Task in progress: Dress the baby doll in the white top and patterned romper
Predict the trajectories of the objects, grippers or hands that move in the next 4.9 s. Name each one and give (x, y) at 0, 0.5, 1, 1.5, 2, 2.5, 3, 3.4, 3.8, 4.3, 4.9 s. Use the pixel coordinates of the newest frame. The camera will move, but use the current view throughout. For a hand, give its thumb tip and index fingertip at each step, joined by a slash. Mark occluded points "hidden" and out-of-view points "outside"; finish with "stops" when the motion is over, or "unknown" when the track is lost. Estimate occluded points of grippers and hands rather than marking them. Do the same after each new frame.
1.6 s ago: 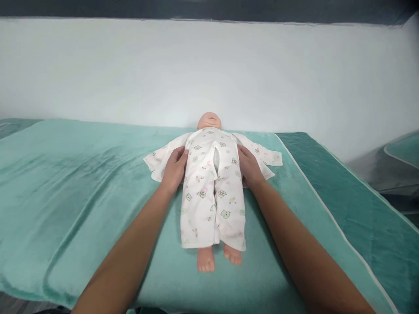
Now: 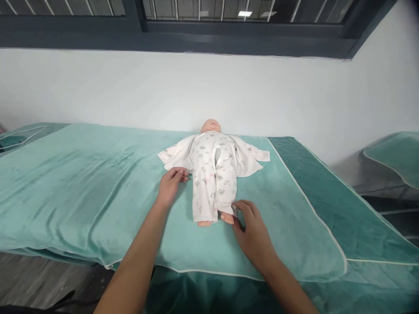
white long-sleeved baby top: (212, 138) (212, 138) (212, 138) (212, 138) (213, 135) (213, 136) (213, 139) (212, 141) (211, 141) (211, 149) (210, 151)
patterned romper pants: (214, 175) (217, 175) (218, 175) (218, 176) (214, 174) (215, 177) (213, 185) stops
left hand: (183, 170)/(187, 171) (188, 173)/(190, 173) (189, 172)/(191, 172) (191, 173)/(193, 175) (205, 176)/(205, 169) (200, 172)/(200, 169) (191, 179)/(191, 187) (172, 167)/(171, 161) (170, 165)/(162, 164) (168, 162)/(166, 165) (197, 142)/(194, 147)
right hand: (237, 217)/(231, 206) (238, 226)/(233, 226) (217, 219)/(209, 219) (233, 198)/(224, 193) (232, 181)/(224, 180) (230, 185)/(222, 185) (239, 186)/(235, 191) (254, 169)/(258, 165) (248, 148)/(250, 144) (234, 139)/(233, 144) (221, 140)/(217, 134)

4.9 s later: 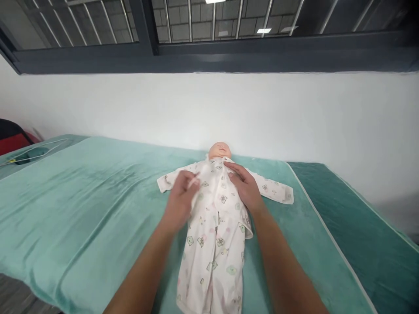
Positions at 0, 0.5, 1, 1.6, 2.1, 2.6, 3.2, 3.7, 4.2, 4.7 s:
left hand: (198, 182)/(194, 187) (209, 160)/(212, 162) (216, 157)/(219, 162) (215, 159)/(218, 162) (219, 155)/(220, 157) (220, 156)/(219, 157) (215, 163)/(218, 157) (216, 161)/(222, 161) (215, 163)/(221, 160) (213, 170)/(217, 168)
right hand: (230, 174)/(226, 165) (233, 171)/(230, 164) (226, 166)/(225, 162) (224, 162)/(225, 166) (222, 156)/(222, 160) (217, 160)/(218, 160) (216, 164)/(215, 159) (228, 164)/(220, 164) (228, 169)/(219, 163) (222, 170)/(221, 171)

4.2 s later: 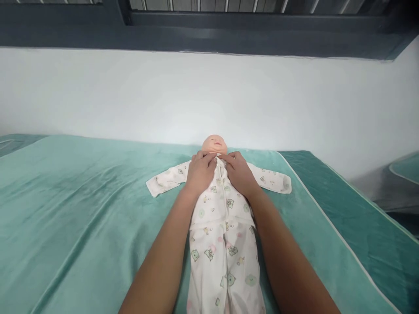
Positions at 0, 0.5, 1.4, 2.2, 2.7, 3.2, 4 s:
left hand: (214, 159)/(219, 155) (213, 167)/(218, 165) (217, 166)/(219, 169) (218, 166)/(219, 170) (220, 166)/(221, 170) (221, 165)/(222, 173) (217, 171)/(219, 173)
right hand: (228, 165)/(217, 158) (224, 166)/(223, 167) (226, 166)/(223, 165) (225, 167)/(223, 166) (221, 173)/(223, 169) (221, 174)/(222, 169) (226, 169)/(224, 164)

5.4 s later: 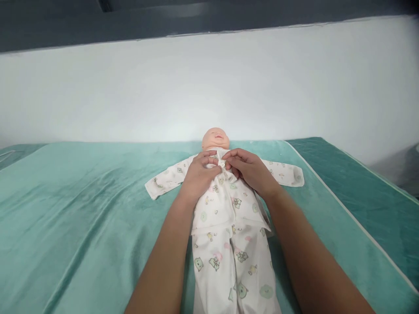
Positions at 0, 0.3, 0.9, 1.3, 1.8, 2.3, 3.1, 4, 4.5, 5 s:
left hand: (220, 169)/(220, 170) (220, 166)/(219, 164) (225, 180)/(225, 184) (229, 184)/(226, 187) (227, 179)/(224, 184) (228, 177)/(226, 185) (230, 180)/(225, 192) (224, 185)/(224, 193) (225, 187)/(225, 194) (218, 169)/(225, 163)
right hand: (229, 159)/(224, 161) (228, 160)/(224, 160) (232, 190)/(241, 194) (231, 186)/(236, 194) (235, 183)/(238, 186) (233, 181)/(232, 185) (229, 170)/(234, 181) (229, 169)/(234, 180) (226, 175)/(233, 183) (225, 172)/(228, 182)

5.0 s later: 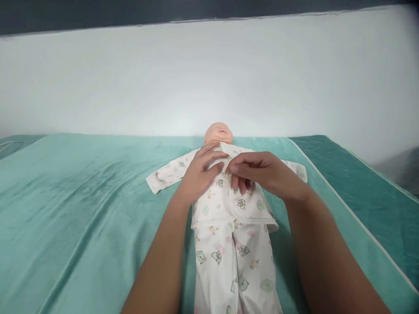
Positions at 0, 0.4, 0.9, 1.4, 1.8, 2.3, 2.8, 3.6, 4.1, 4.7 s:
patterned romper pants: (234, 263) (234, 263) (234, 263) (234, 263) (234, 263) (234, 263) (234, 263) (250, 299) (241, 290) (239, 285)
left hand: (222, 164)/(229, 158) (205, 154)/(213, 151) (187, 172)/(189, 158) (155, 189)/(153, 171) (142, 182)/(144, 164) (150, 187)/(140, 174) (158, 225)/(151, 206) outside outside outside/(175, 307)
right hand: (230, 167)/(232, 177) (221, 175)/(218, 185) (265, 171)/(264, 159) (290, 190)/(294, 177) (291, 188)/(296, 176) (297, 192)/(305, 179) (307, 306)/(307, 266) outside outside outside

